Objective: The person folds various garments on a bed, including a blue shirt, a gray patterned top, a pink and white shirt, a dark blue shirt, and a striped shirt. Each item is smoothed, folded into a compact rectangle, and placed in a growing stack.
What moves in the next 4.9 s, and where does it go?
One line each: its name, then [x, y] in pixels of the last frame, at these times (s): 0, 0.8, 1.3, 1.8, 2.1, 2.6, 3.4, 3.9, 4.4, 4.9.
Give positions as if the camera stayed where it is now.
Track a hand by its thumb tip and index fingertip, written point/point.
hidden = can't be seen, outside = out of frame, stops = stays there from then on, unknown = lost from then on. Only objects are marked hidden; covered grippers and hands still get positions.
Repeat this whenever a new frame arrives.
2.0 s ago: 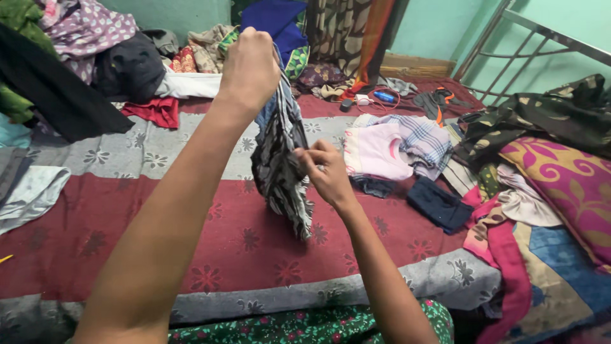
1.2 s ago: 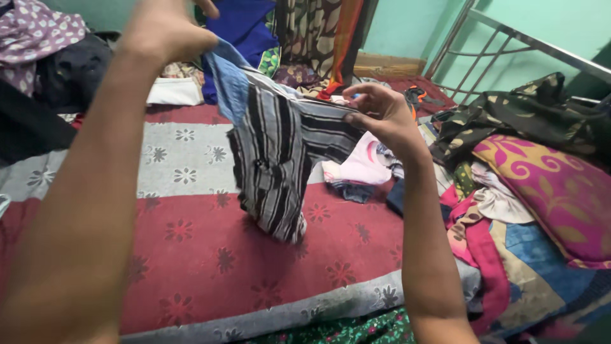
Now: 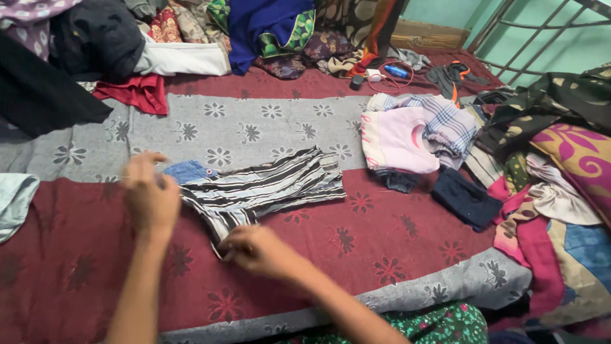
left hand: [164, 182]/[168, 168] [242, 218]/[228, 183] [241, 238]/[222, 188] [241, 236]/[221, 190] [243, 236]/[225, 190] [227, 221]/[212, 186] [225, 235]/[210, 194] [214, 236]/[238, 215] [211, 212]/[216, 209] [211, 195]/[199, 193]
right hand: [241, 252]/[229, 240] [330, 176]/[332, 174] [336, 187]/[345, 170] [250, 204]/[259, 175] [330, 185]/[336, 163] [312, 182]/[315, 155] [319, 183]/[322, 162] stops

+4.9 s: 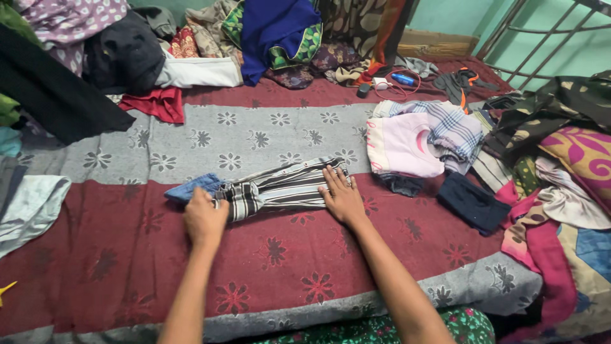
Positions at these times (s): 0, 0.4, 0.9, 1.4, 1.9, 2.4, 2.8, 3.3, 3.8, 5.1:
black and white striped shirt with blue collar: [272, 189] [271, 189] [275, 187] [273, 189] [275, 189] [300, 185] [303, 184] [301, 182] [293, 192] [286, 189]
left hand: [222, 199]/[210, 197] [245, 206]/[248, 191] [228, 212]/[248, 191] [231, 210]/[242, 188] [237, 194]/[220, 201] [292, 208]/[272, 182] [289, 201]/[274, 185] [255, 189]/[244, 194] [270, 182]/[262, 186] [313, 203]/[302, 169]
right hand: [320, 190]/[325, 169] [274, 196]/[275, 174] [310, 191]/[314, 170] [255, 224]/[257, 197] [252, 225]/[255, 197] [256, 235]/[251, 209] [293, 216]/[291, 200] [292, 210]/[297, 182] [245, 249]/[258, 218] [330, 187]/[320, 180]

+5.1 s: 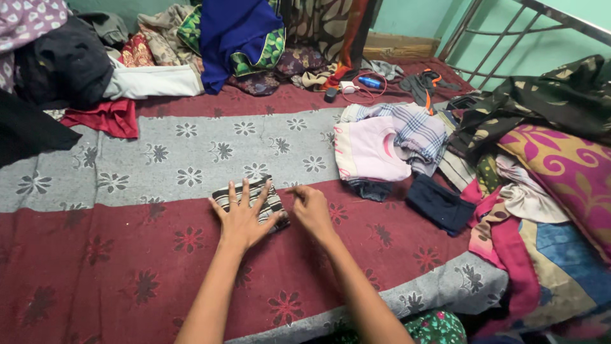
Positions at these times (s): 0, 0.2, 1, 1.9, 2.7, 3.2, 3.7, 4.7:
black and white striped shirt with blue collar: [251, 204] [252, 201] [255, 204] outside outside hidden hidden hidden
long black garment: [29, 129] [29, 129] [29, 129] [29, 129] [29, 129] [29, 129] [29, 129] outside
left hand: [281, 217]/[268, 181] [286, 226]/[272, 184] [271, 216]/[237, 180] outside outside outside [59, 214]/[45, 201] [60, 207]/[21, 193]
right hand: [298, 199]/[288, 192] [290, 190]/[283, 184] [266, 199]/[285, 204] outside outside outside [71, 248]/[63, 218] [174, 183]/[182, 181]

